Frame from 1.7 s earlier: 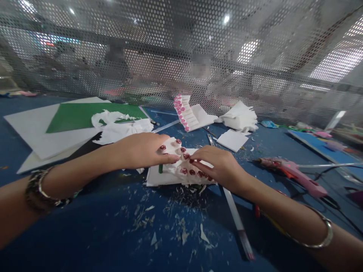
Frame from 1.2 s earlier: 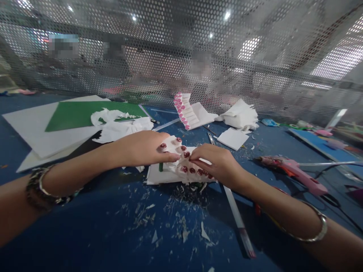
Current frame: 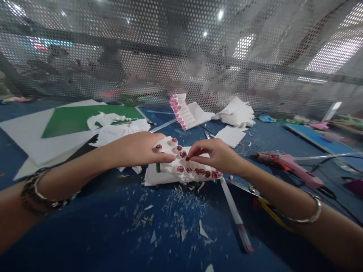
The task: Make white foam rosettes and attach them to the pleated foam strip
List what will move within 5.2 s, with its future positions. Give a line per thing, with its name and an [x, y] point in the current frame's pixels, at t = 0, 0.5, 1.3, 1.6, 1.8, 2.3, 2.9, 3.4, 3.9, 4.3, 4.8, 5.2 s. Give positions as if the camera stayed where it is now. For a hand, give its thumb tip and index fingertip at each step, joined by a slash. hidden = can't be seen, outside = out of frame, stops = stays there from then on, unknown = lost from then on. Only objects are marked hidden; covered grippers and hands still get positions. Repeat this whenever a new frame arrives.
pleated white strip with dark red rosettes: [184, 162] [183, 163] [183, 162] [184, 162] [188, 160] [203, 158] [192, 147] [182, 133] [180, 140] stops
thin wrinkled white strip: hidden hidden [120, 166] [120, 166] [120, 166] [120, 166] [120, 166] [124, 163] [117, 151] [156, 166] [190, 200] [198, 207]
right hand: [191, 159]/[189, 159] [188, 158]/[187, 160] [189, 159]/[186, 161] [189, 158]/[186, 160] [198, 149]/[192, 149] [208, 141]/[206, 145] [201, 132]/[200, 132] [190, 125]/[189, 124] [194, 112]/[193, 109] [217, 153]/[213, 154] [212, 181]/[208, 184] [200, 201]/[199, 192]

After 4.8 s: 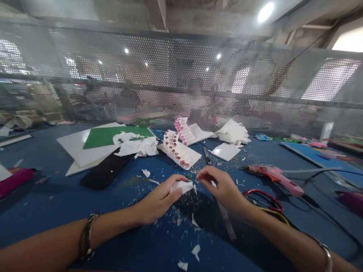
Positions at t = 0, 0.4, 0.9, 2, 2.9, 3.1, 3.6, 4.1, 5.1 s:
thin wrinkled white strip: [183, 187] [188, 192] [185, 196] [194, 203] [183, 200] [182, 200] [182, 196] [188, 200] [187, 217]
left hand: [184, 187]/[188, 182] [188, 192]/[192, 186] [191, 200]/[187, 194] [189, 205]/[182, 199] [183, 184]/[171, 188] [183, 183]/[173, 186] [184, 183]/[181, 180] [187, 193]/[185, 199] [192, 204]/[186, 210]
right hand: [201, 179]/[198, 181] [191, 191]/[191, 186] [193, 200]/[184, 185] [196, 200]/[207, 197] [196, 197]/[192, 194] [193, 199]/[193, 199] [198, 184]/[200, 189] [201, 181]/[203, 186] [191, 201]/[194, 205]

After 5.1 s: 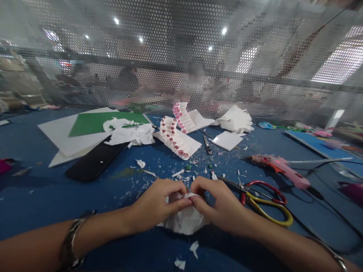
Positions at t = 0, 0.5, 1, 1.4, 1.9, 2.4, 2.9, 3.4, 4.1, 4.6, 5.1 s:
thin wrinkled white strip: [185, 217] [187, 223] [185, 202] [186, 200] [190, 178] [180, 171] [189, 176] [184, 175] [173, 148] [168, 184] [170, 180]
left hand: [191, 201]/[184, 206] [190, 207]/[177, 222] [185, 187]/[177, 202] [185, 187]/[182, 195] [173, 164]/[168, 173] [164, 155]/[167, 152] [171, 181]/[185, 168] [174, 159]/[171, 168] [169, 121]/[163, 133] [176, 153]/[179, 149] [170, 218]/[173, 206]
right hand: [190, 198]/[193, 202] [192, 199]/[196, 208] [196, 184]/[200, 192] [203, 172]/[214, 188] [215, 156]/[218, 171] [201, 177]/[201, 161] [193, 190]/[191, 180] [193, 178]/[190, 184] [211, 154]/[194, 149] [193, 174]/[197, 179] [195, 175]/[196, 181]

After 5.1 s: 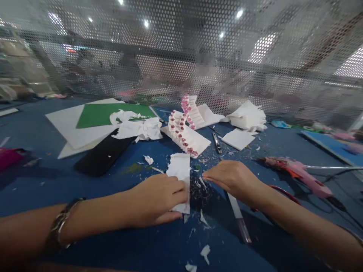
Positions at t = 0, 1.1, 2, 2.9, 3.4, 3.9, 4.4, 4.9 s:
thin wrinkled white strip: [180, 180] [204, 179] [209, 183] [212, 182] [213, 181] stops
left hand: [180, 219]/[182, 207] [132, 145]/[126, 134] [144, 154]/[145, 138] [189, 204]/[192, 194] [190, 200]/[190, 200] [192, 202]/[190, 204] [195, 199]/[187, 201] [191, 195]/[186, 199]
right hand: [207, 176]/[206, 182] [216, 170]/[224, 185] [216, 173]/[224, 187] [201, 202]/[202, 205] [202, 205]/[201, 208] [201, 206]/[200, 209] [200, 201]/[206, 207] [203, 199]/[208, 207]

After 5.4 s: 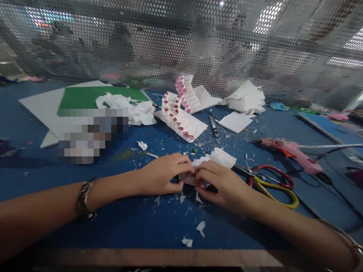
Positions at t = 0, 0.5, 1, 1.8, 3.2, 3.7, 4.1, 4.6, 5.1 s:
thin wrinkled white strip: [211, 161] [211, 161] [208, 163] [199, 122] [184, 159] [184, 157] [185, 156] [191, 173] [191, 161]
left hand: [181, 181]/[192, 179] [187, 183]/[187, 180] [189, 181]/[188, 184] [194, 138]/[194, 139] [186, 181]/[182, 186] [192, 190]/[189, 183] [194, 176]/[190, 180] [201, 173]/[195, 177] [191, 174]/[193, 175]
right hand: [198, 186]/[198, 187] [196, 183]/[195, 186] [200, 186]/[201, 187] [212, 150]/[208, 151] [195, 183]/[197, 187] [197, 183]/[199, 186] [200, 179]/[197, 181] [202, 175]/[198, 166] [208, 172]/[205, 173]

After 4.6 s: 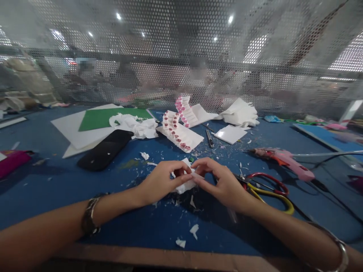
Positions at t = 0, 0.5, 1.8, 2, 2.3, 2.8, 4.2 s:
thin wrinkled white strip: [185, 177] [184, 166] [179, 168] [178, 168] [179, 169] [179, 167] [178, 166]
left hand: [193, 177]/[189, 182] [184, 177]/[186, 179] [181, 195]/[181, 190] [182, 198]/[184, 185] [182, 199]/[183, 197] [184, 191]/[177, 198] [182, 190]/[179, 193]
right hand: [194, 178]/[191, 171] [199, 176]/[197, 177] [190, 194]/[187, 190] [192, 191]/[185, 182] [197, 193]/[194, 195] [193, 189]/[194, 192] [194, 186]/[193, 189]

